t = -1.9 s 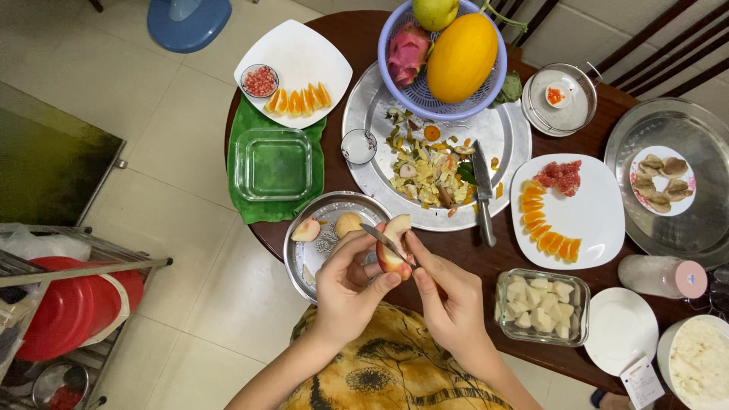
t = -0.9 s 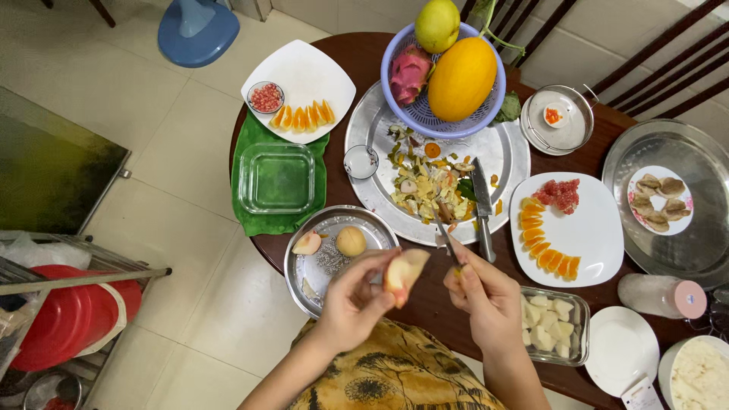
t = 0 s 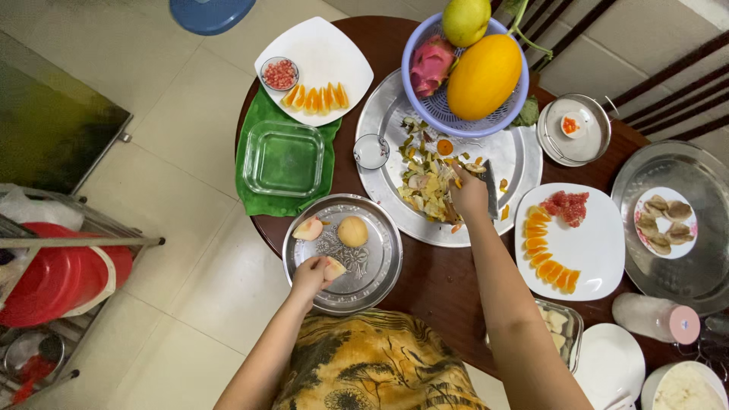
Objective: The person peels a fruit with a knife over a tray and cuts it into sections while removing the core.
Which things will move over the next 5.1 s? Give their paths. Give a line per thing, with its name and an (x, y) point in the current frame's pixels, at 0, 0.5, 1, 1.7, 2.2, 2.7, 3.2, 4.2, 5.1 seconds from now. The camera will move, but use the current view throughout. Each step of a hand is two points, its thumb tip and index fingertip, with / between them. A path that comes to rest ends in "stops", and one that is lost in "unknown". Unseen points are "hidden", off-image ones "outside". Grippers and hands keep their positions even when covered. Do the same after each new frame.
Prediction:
small knife with orange handle: (456, 178) (446, 168) (440, 211) (394, 252) (374, 266) stops
large peeled peach piece: (352, 231) (352, 231) (352, 231) (363, 250) (342, 249) (419, 197) (472, 189) (501, 168) (507, 161)
left hand: (324, 258)/(329, 260) (315, 251)/(314, 252) (340, 247)/(326, 229) (368, 269)/(359, 235) (324, 238)/(344, 240) (428, 199)/(414, 195) (481, 205)/(479, 173) (521, 180)/(520, 142) (541, 171)/(524, 141)
right hand: (450, 182)/(455, 163) (448, 176)/(453, 174) (435, 215)/(438, 199) (387, 256)/(392, 246) (372, 238)/(369, 236) (455, 188)/(443, 176) (479, 181)/(480, 166) (534, 149)/(531, 124) (557, 142)/(551, 116)

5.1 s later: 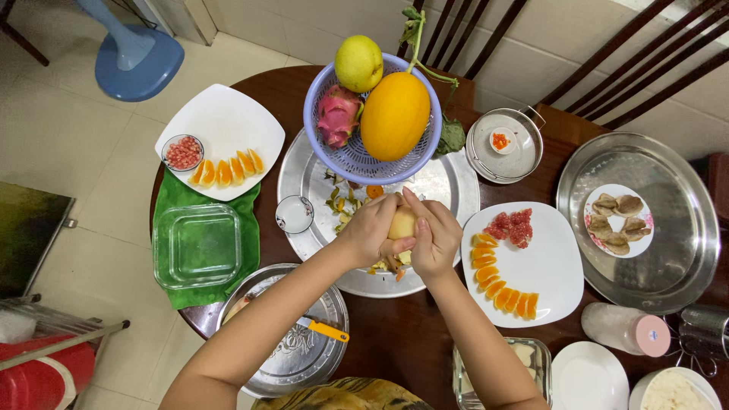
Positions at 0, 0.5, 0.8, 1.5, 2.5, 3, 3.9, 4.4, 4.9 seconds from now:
left hand: (417, 247)/(402, 209) (416, 229)/(405, 202) (414, 219)/(404, 198) (409, 212)/(405, 199) (400, 214)/(388, 207) (410, 220)/(402, 194) (396, 221)/(392, 184) (399, 254)/(399, 210) (396, 262)/(408, 219)
right hand: (421, 218)/(410, 191) (422, 210)/(408, 185) (422, 206)/(407, 184) (422, 205)/(404, 188) (396, 223)/(393, 200) (417, 219)/(412, 194) (406, 219)/(406, 192) (407, 249)/(395, 202) (410, 243)/(398, 208)

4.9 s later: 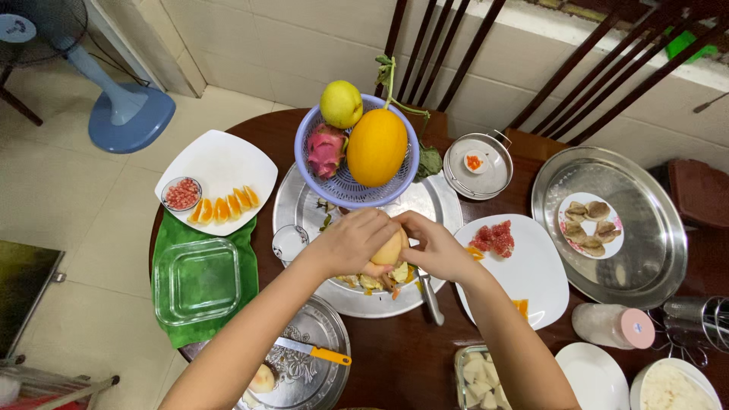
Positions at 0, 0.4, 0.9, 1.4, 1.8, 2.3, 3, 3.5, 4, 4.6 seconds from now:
small knife with orange handle: (314, 351) (314, 351) (314, 351) (314, 351) (314, 351) (314, 351) (314, 351) (314, 351) (314, 351) (303, 337)
large peeled peach piece: (387, 247) (389, 227) (381, 230) (375, 233) (349, 236) (252, 279) (142, 366) (125, 365) (155, 357) (145, 359)
peeled peach wedge with pink center: hidden hidden hidden hidden hidden (257, 281) (139, 362) (220, 317) (300, 287) (283, 303)
left hand: (389, 272)/(397, 231) (391, 254)/(389, 209) (383, 251)/(381, 211) (378, 255)/(377, 215) (350, 257)/(350, 219) (250, 299)/(248, 254) (127, 390)/(142, 335) (77, 389)/(139, 327) (116, 380)/(163, 331) (113, 388)/(149, 332)
right hand: (401, 254)/(387, 224) (390, 241)/(399, 206) (387, 244)/(391, 210) (387, 248)/(389, 214) (366, 251)/(363, 216) (279, 284)/(264, 248) (176, 350)/(162, 321) (247, 307)/(242, 281) (312, 272)/(313, 260) (308, 358)/(311, 339)

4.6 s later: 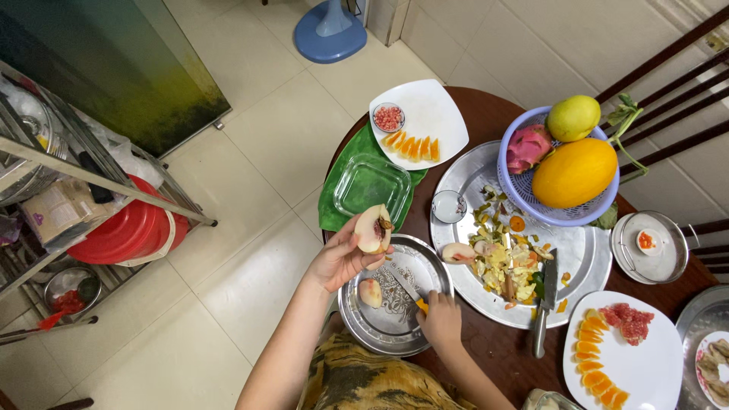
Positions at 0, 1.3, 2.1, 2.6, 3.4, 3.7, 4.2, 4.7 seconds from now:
small knife with orange handle: (415, 294) (360, 270) (362, 267) (360, 265) (371, 259) (371, 252) (378, 252) (380, 246)
large peeled peach piece: (372, 229) (353, 243) (345, 239) (343, 242) (357, 238) (357, 238) (368, 242) (370, 242)
left hand: (354, 234)/(374, 211) (321, 233)/(369, 228) (319, 234)/(358, 226) (316, 233)/(357, 227) (317, 229)/(361, 217) (314, 237)/(355, 215) (329, 228)/(378, 222) (331, 235)/(374, 221)
right hand: (421, 313)/(432, 299) (372, 288)/(366, 257) (363, 282)/(363, 245) (362, 279)/(373, 236) (375, 276)/(389, 229) (376, 272)/(390, 227) (384, 269)/(394, 227) (388, 269)/(399, 226)

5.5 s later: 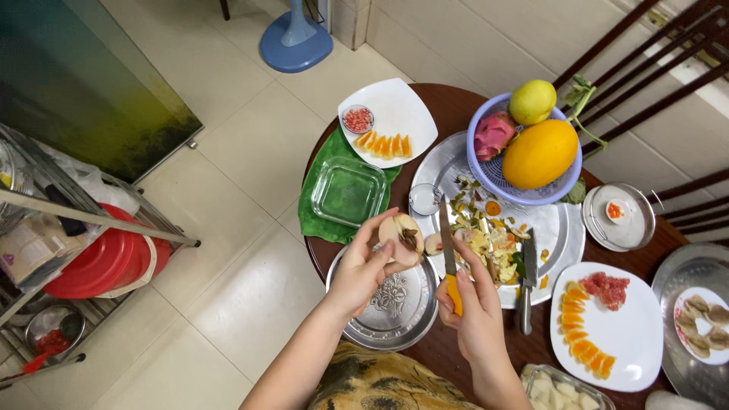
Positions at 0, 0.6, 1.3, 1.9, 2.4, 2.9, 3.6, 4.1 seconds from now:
small knife with orange handle: (449, 256) (455, 264) (453, 278) (438, 276) (436, 270) (434, 267) stops
large peeled peach piece: (401, 238) (429, 251) (448, 254) (438, 249) (436, 245) (431, 241) stops
left hand: (389, 241)/(395, 212) (423, 255)/(419, 234) (418, 243)/(432, 238) (411, 238)/(442, 230) (409, 236)/(437, 222) (404, 233)/(433, 218) (407, 234)/(436, 216) (407, 238)/(428, 214)
right hand: (460, 273)/(453, 242) (466, 281)/(465, 251) (463, 291)/(482, 253) (448, 292)/(482, 249) (447, 284)/(478, 237) (440, 280)/(465, 234) (441, 283)/(471, 235) (443, 278)/(471, 232)

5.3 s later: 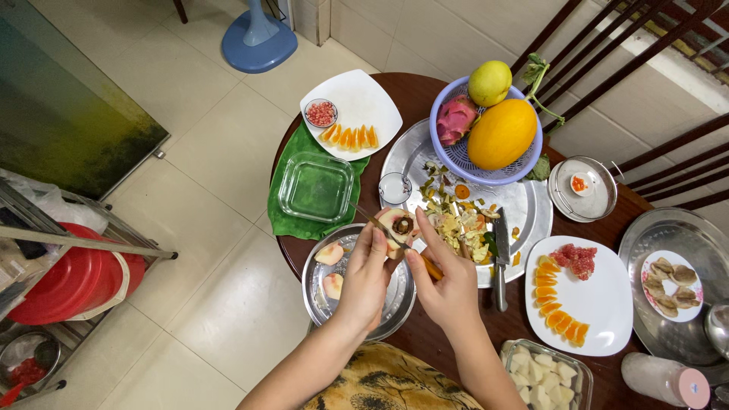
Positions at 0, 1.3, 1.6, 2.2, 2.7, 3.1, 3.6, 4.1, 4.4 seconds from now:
small knife with orange handle: (407, 249) (428, 223) (456, 222) (486, 232) (481, 258) (459, 274) (452, 289) (467, 302) (467, 288)
large peeled peach piece: (395, 229) (442, 223) (476, 218) (475, 225) (411, 255) (374, 290) stops
peeled peach wedge with pink center: hidden hidden hidden (410, 237) (410, 237) (410, 237) (410, 237) (416, 240) (431, 246)
left hand: (377, 232)/(393, 214) (432, 234)/(420, 215) (461, 229)/(456, 217) (451, 223)/(455, 218) (397, 248)/(401, 250) (370, 280)/(364, 280) (401, 259)/(394, 230) (419, 244)/(415, 230) (432, 238)/(432, 238)
right hand: (410, 256)/(423, 212) (447, 247)/(461, 213) (475, 243)/(478, 225) (498, 242)/(488, 263) (479, 270)/(482, 290) (457, 283)/(459, 303) (451, 302)/(438, 307) (476, 309)/(451, 314) (480, 299)/(459, 300)

